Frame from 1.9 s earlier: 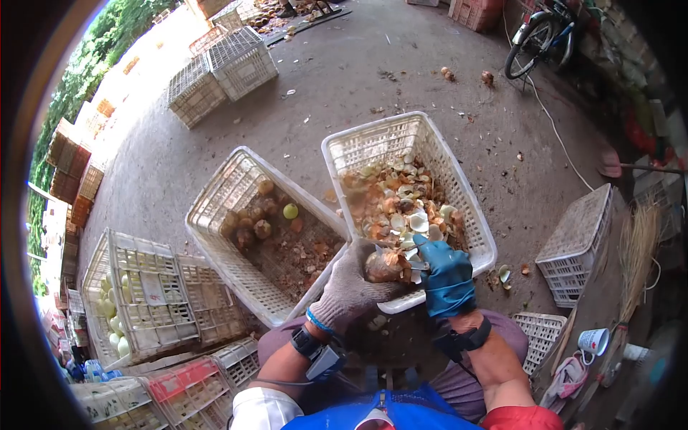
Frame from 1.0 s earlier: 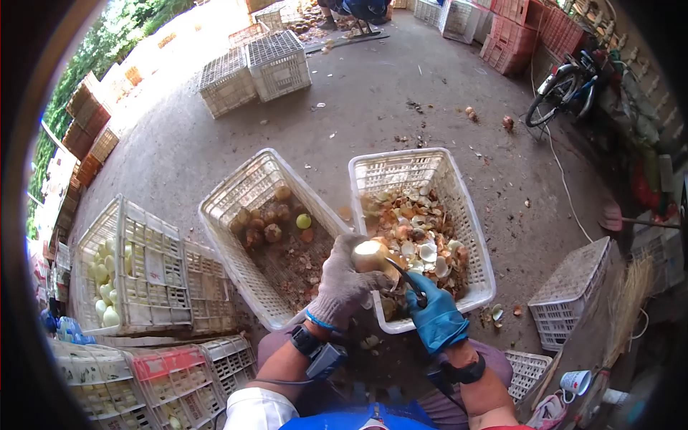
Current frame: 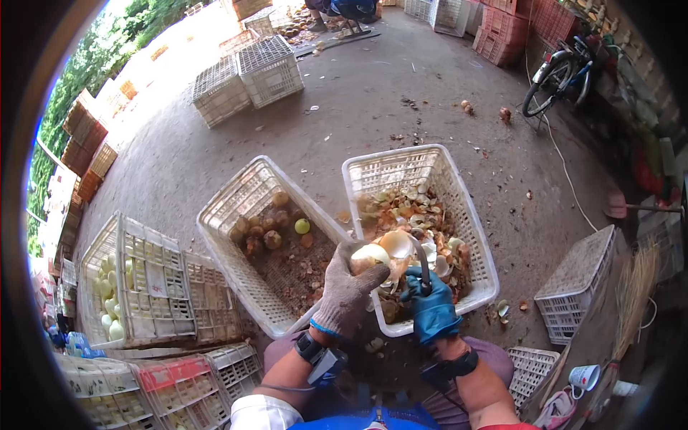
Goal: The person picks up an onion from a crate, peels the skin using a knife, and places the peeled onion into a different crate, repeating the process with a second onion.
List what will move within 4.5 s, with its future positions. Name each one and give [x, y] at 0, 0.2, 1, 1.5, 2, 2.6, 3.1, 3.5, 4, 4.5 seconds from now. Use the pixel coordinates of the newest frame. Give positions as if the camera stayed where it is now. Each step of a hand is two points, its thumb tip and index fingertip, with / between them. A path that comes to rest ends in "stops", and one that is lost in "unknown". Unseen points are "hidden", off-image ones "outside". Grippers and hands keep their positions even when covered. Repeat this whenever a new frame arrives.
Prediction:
curved knife: [424, 264] [434, 260] [426, 265] [431, 265] [446, 263] [464, 258] [421, 282] [401, 287] [418, 279] [413, 285]
white-fleshed onion: [370, 260] [371, 258] [398, 272] [406, 283] [407, 288] [410, 274] [388, 273] [385, 270] [389, 274] [396, 279]
left hand: [386, 267]/[370, 247] [384, 268]/[371, 242] [404, 289]/[398, 256] [411, 304]/[405, 266] [411, 304]/[407, 268] [406, 290]/[397, 250] [395, 286]/[386, 256] [395, 284]/[384, 253] [396, 295]/[388, 256] [406, 300]/[398, 259]
right hand: [409, 284]/[406, 270] [412, 279]/[413, 264] [418, 278]/[423, 251] [420, 292]/[426, 262] [428, 286]/[429, 271] [426, 283]/[422, 268] [423, 288]/[423, 258] [419, 294]/[415, 258] [433, 287]/[425, 255] [432, 292]/[428, 258]

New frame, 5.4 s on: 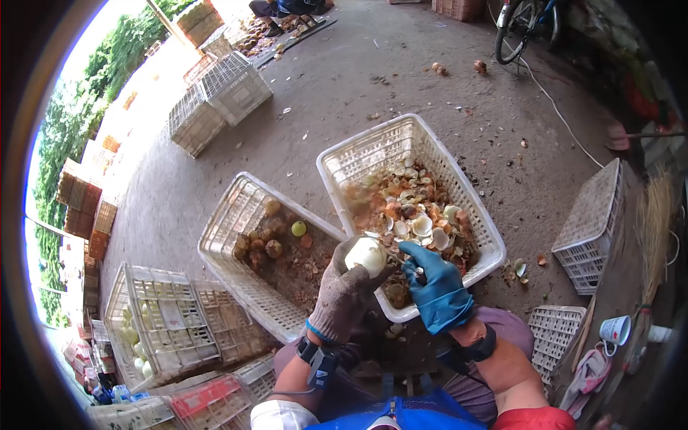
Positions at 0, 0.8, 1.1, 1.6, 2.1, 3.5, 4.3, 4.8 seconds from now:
curved knife: [406, 264] [391, 270] [396, 265] [388, 270] [395, 266] [431, 235] [411, 265] [411, 263]
white-fleshed onion: [365, 258] [373, 260] [371, 265] [368, 263] [367, 260] [386, 271] [386, 265] [392, 269]
left hand: [366, 269]/[367, 239] [369, 269]/[369, 240] [370, 273]/[374, 246] [374, 274]/[362, 245] [369, 272]/[367, 241] [392, 289]/[384, 250] [385, 272]/[381, 248] [393, 279]/[389, 251]
right hand: [410, 273]/[405, 243] [406, 277]/[406, 238] [408, 270]/[407, 240] [415, 277]/[406, 245] [410, 277]/[407, 247] [405, 263]/[408, 258] [401, 277]/[405, 248] [415, 270]/[412, 257]

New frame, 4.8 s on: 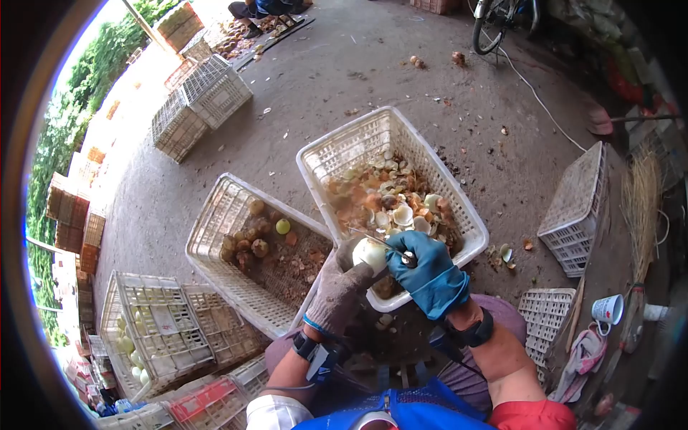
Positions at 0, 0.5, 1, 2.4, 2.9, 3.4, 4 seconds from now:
curved knife: [389, 248] [393, 252] [396, 258] [387, 237] [401, 236] [403, 245] [396, 261]
yellow-green onion: [283, 226] [283, 226] [283, 226] [283, 226] [283, 226] [280, 232] [348, 256]
left hand: [372, 265]/[368, 239] [375, 278]/[363, 241] [376, 281]/[361, 244] [225, 269]/[225, 266] [281, 228]/[275, 222] [285, 231]/[277, 227] [367, 273]/[350, 240]
right hand: [393, 255]/[390, 243] [379, 269]/[379, 236] [392, 263]/[382, 239] [376, 258]/[383, 256] [384, 247]/[389, 237] [388, 254]/[389, 242] [395, 261]/[386, 244]

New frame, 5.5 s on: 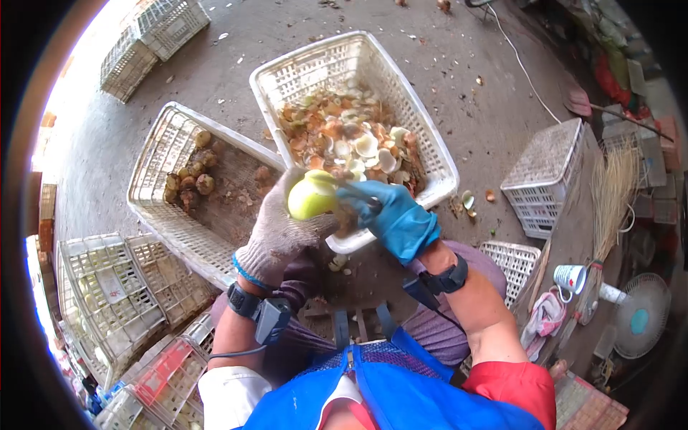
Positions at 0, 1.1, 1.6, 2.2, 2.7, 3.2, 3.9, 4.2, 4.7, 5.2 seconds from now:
curved knife: [355, 192] [373, 152] [379, 142] [329, 192] [363, 184] [354, 194] [373, 189] [351, 191] [366, 184] [356, 187]
yellow-green onion: [313, 198] [303, 189] [304, 179] [312, 186] [320, 197] [295, 182] [292, 181] [303, 185] [304, 183] [310, 185]
left hand: [338, 217]/[318, 179] [325, 215]/[307, 161] [321, 204]/[297, 158] [316, 204]/[317, 165] [324, 219]/[318, 172] [317, 205]/[291, 159] [313, 199]/[301, 164] [318, 202]/[313, 169] [323, 203]/[312, 164] [330, 204]/[317, 156]
right hand: [354, 207]/[341, 193] [367, 165]/[374, 129] [338, 177]/[329, 157] [366, 191]/[341, 150] [374, 178]/[366, 143] [364, 194]/[344, 171] [382, 193]/[357, 164] [376, 189]/[349, 159] [378, 187]/[353, 157] [382, 187]/[357, 153]

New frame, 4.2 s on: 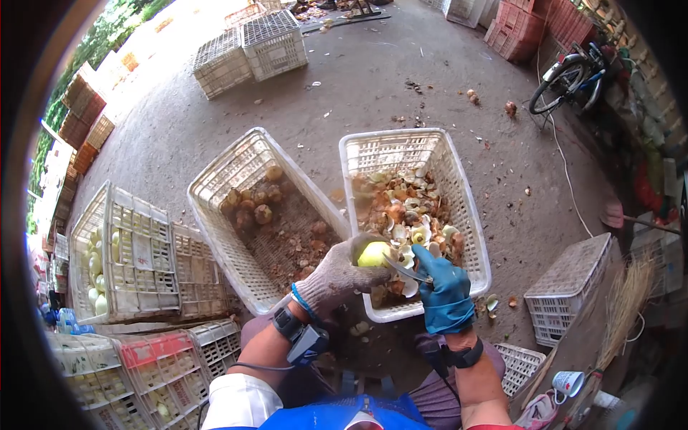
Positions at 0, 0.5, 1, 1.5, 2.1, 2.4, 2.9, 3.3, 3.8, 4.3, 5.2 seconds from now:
curved knife: [410, 273] [423, 270] [415, 271] [414, 266] [413, 264] [414, 267] [448, 246] [459, 242] [412, 272] [423, 267] [417, 275]
yellow-green onion: [375, 257] [378, 256] [384, 259] [388, 254] [386, 251] [392, 252] [387, 246] [405, 257] [390, 271] [399, 266] [395, 273]
left hand: [386, 275]/[387, 247] [392, 276]/[389, 243] [398, 279]/[395, 239] [393, 271]/[390, 244] [391, 261]/[385, 237] [397, 270]/[385, 230] [392, 264]/[386, 232] [400, 276]/[396, 241] [402, 286]/[397, 260] [400, 275]/[397, 252] [405, 291]/[403, 260]
right hand: [428, 277]/[417, 248] [430, 275]/[420, 247] [433, 276]/[424, 245] [431, 276]/[429, 246] [428, 276]/[427, 248] [423, 273]/[423, 249] [426, 260]/[408, 258] [423, 257]/[415, 261] [407, 277]/[410, 253] [423, 270]/[421, 255] [414, 282]/[412, 257]

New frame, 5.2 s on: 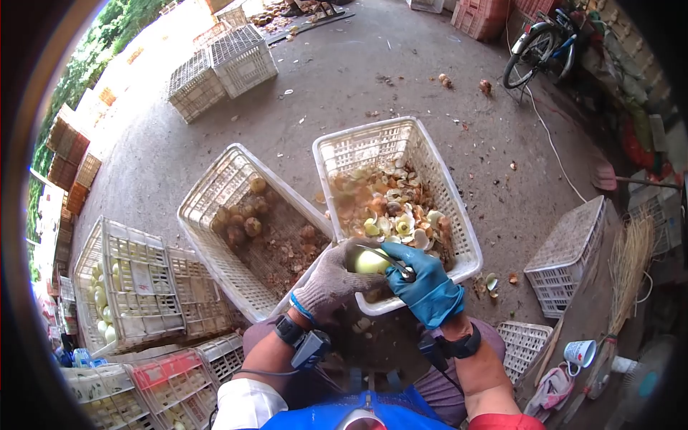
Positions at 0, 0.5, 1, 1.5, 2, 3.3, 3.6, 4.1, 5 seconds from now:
curved knife: [393, 262] [402, 250] [430, 211] [396, 215] [396, 238] [371, 248] [385, 257] [373, 258] [421, 225]
yellow-green onion: [372, 263] [375, 271] [270, 232] hidden hidden hidden hidden hidden hidden
large brown onion: hidden hidden hidden hidden hidden [268, 215] [341, 238] [377, 245] [374, 258]
left hand: [384, 280]/[379, 249] [379, 281]/[384, 256] [236, 228]/[261, 222] [103, 274]/[108, 264] [241, 246]/[233, 239] [258, 224]/[270, 201] [333, 254]/[343, 218] [387, 261]/[380, 228] [363, 261]/[378, 239]
right hand: [392, 270]/[386, 245] [401, 264]/[397, 250] [410, 237]/[413, 223] [384, 249]/[385, 233] [381, 249]/[382, 244] [362, 256]/[361, 237] [394, 259]/[385, 231] [407, 265]/[401, 229] [410, 246]/[408, 233]

